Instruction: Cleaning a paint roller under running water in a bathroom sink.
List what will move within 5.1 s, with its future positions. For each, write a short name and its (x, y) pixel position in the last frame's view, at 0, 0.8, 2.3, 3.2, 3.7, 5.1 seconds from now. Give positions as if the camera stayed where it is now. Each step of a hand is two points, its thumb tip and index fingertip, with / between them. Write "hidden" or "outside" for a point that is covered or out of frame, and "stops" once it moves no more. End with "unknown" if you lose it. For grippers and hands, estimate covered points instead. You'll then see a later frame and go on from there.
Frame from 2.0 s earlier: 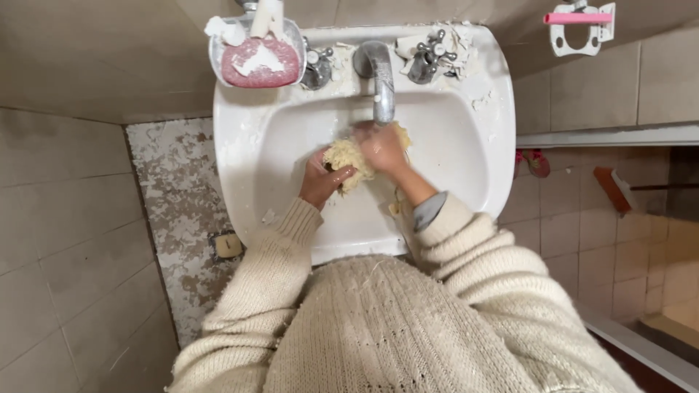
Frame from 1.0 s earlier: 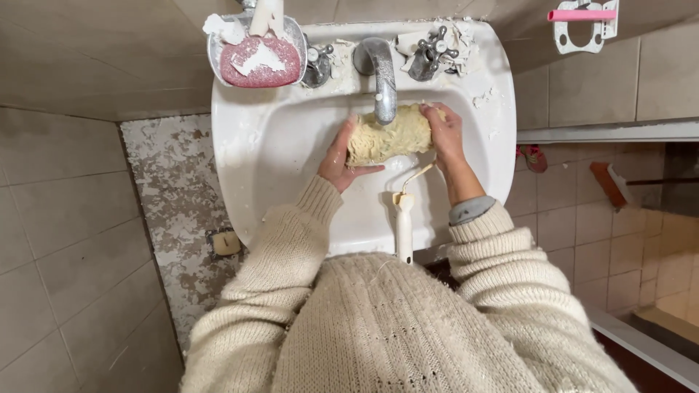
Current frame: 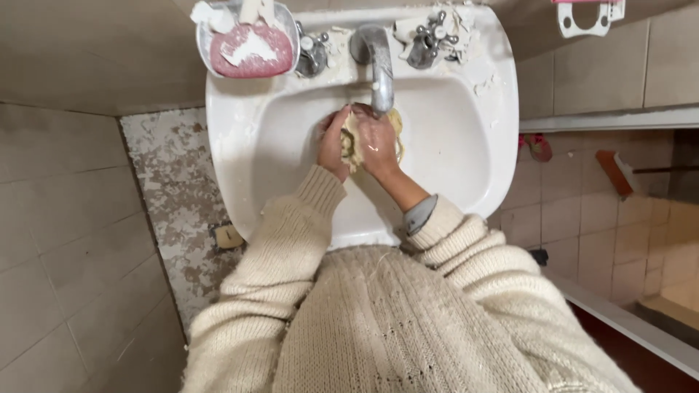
paint roller with fluffy yellowish cover and white handle: (369, 136) (372, 140) (377, 137) (361, 160) (359, 158) (335, 143)
left hand: (341, 110)/(349, 108) (350, 134)/(357, 133) (387, 121)/(387, 123) (335, 124)/(349, 129) (378, 148)/(356, 142) (357, 159)/(322, 119)
right hand: (361, 120)/(350, 113) (362, 117)/(369, 106) (413, 136)/(414, 134) (325, 110)/(330, 104) (335, 103)/(332, 97) (364, 101)/(345, 78)

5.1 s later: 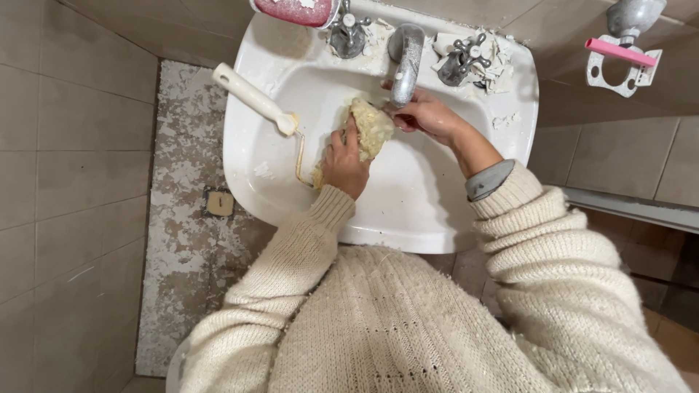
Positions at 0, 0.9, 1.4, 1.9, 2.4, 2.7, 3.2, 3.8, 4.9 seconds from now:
paint roller with fluffy yellowish cover and white handle: (355, 142) (360, 141) (364, 142) (358, 138) (356, 138) (355, 138) (357, 141) (357, 135) (374, 145)
left hand: (370, 164)/(350, 117) (371, 162)/(359, 116) (369, 166)/(359, 120) (366, 161)/(357, 115) (364, 159)/(360, 113) (362, 160)/(359, 114) (367, 161)/(363, 115) (365, 156)/(357, 113) (318, 150)/(290, 122)
right hand: (392, 111)/(381, 88) (405, 108)/(395, 90) (389, 113)/(389, 103) (392, 115)/(387, 103) (387, 113)/(387, 105) (392, 115)/(390, 105) (385, 113)/(385, 106) (398, 103)/(391, 103) (412, 98)/(387, 96)

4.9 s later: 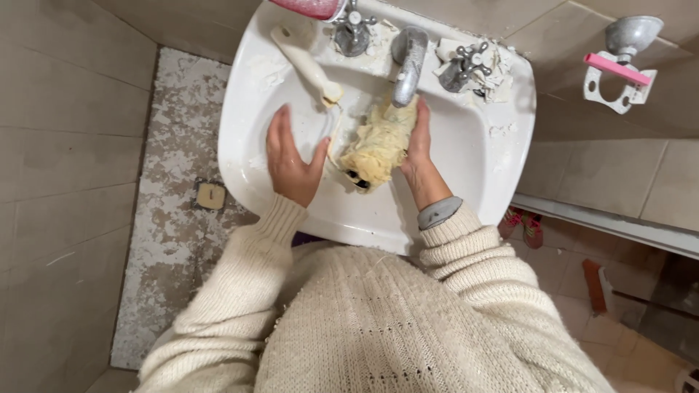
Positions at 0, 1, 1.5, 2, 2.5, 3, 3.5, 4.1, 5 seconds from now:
paint roller with fluffy yellowish cover and white handle: (379, 144) (362, 155) (361, 153) (364, 151) (367, 148) (363, 152) (370, 145) (370, 134) (372, 138)
left hand: (325, 142)/(301, 111) (372, 186)/(362, 163) (367, 184)/(358, 161) (370, 184)/(359, 159) (366, 185)/(357, 160) (367, 183)/(360, 160) (361, 185)/(362, 166) (379, 185)/(343, 128) (380, 181)/(360, 137)
right hand: (420, 101)/(396, 98) (361, 130)/(360, 124) (362, 131)/(359, 117) (366, 132)/(360, 108) (370, 121)/(365, 102) (365, 127)/(359, 117) (401, 95)/(368, 100) (403, 85)/(377, 96) (372, 123)/(362, 101)

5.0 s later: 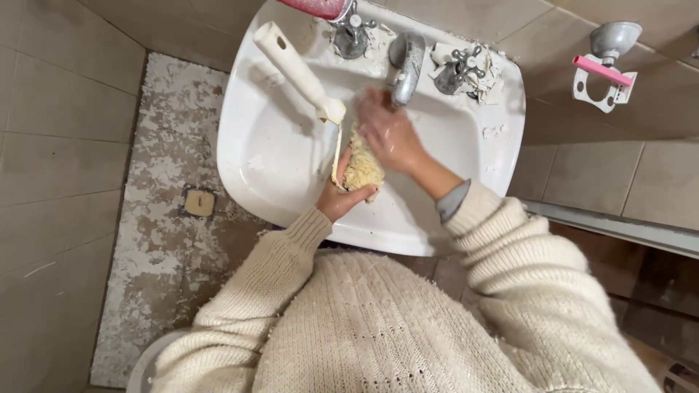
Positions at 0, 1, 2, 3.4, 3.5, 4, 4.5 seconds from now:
paint roller with fluffy yellowish cover and white handle: (365, 147) (356, 132) (365, 141) (369, 144) (366, 142) (373, 146) (365, 140)
left hand: (373, 190)/(352, 146) (360, 180)/(341, 144) (373, 193)/(344, 154) (378, 195)/(350, 149) stops
right hand: (365, 133)/(356, 111) (356, 130)/(353, 103) (386, 99)/(356, 100) (367, 104)/(377, 105) (352, 124)/(387, 106) (367, 99)/(370, 105) (375, 104)/(367, 107)

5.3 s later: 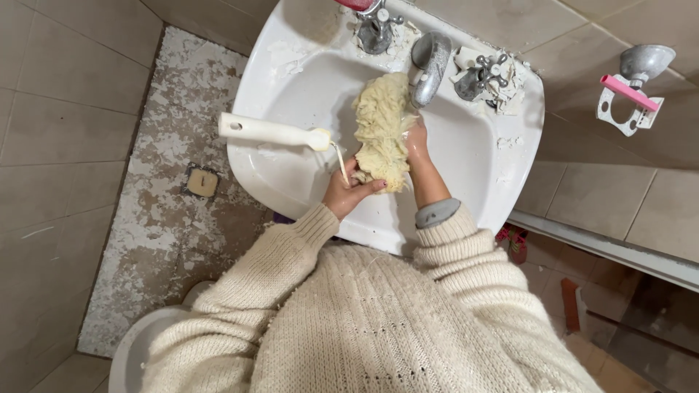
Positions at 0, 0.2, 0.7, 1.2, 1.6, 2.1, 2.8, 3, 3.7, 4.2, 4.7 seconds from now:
paint roller with fluffy yellowish cover and white handle: (382, 131) (369, 122) (376, 130) (375, 132) (387, 131) (369, 121) (364, 115) (370, 119) (363, 112) (357, 105) (348, 117)
left hand: (382, 183)/(376, 157) (379, 179)/(363, 141) (382, 179)/(362, 143) (382, 182)/(363, 139) (387, 185)/(353, 127) (383, 175)/(359, 134) (370, 166)/(348, 133) (373, 168)/(352, 135) (352, 187)/(352, 139) (335, 83)/(319, 82) (331, 95)/(309, 81)
right hand: (403, 110)/(393, 107) (381, 114)/(389, 107) (383, 96)/(363, 103) (375, 88)/(389, 81) (405, 97)/(387, 99) (356, 118)/(384, 98) (370, 123)/(387, 96) (369, 137)/(381, 110) (378, 107)/(371, 110) (397, 84)/(384, 87) (388, 102)/(384, 97)

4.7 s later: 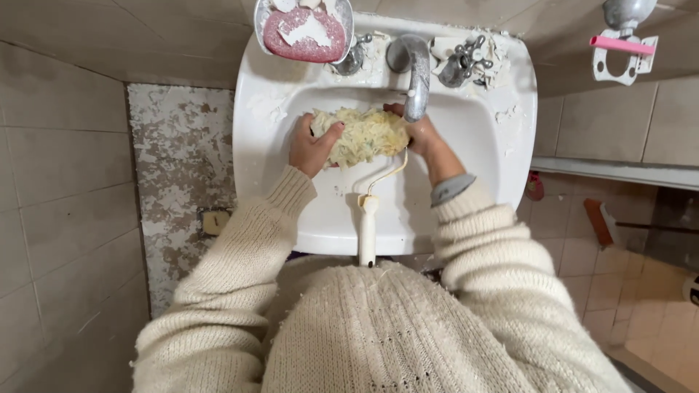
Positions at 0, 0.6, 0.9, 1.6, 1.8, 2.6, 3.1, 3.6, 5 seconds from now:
paint roller with fluffy yellowish cover and white handle: (360, 135) (349, 140) (354, 137) (368, 126) (366, 124) (372, 131) (381, 134) (401, 133) (436, 169)
left hand: (341, 127)/(313, 115) (316, 118)/(321, 123) (327, 115)/(325, 118) (343, 124)/(331, 106) (347, 123)/(331, 97) (340, 111)/(345, 113) (346, 121)/(356, 136) (380, 163)/(377, 137) (458, 177)/(446, 157)
right hand: (393, 106)/(387, 101) (344, 139)/(352, 114) (352, 102)/(370, 123) (378, 106)/(363, 105) (389, 102)/(376, 107) (389, 125)/(390, 114) (387, 132)/(373, 101) (398, 155)/(402, 136) (483, 142)/(455, 124)

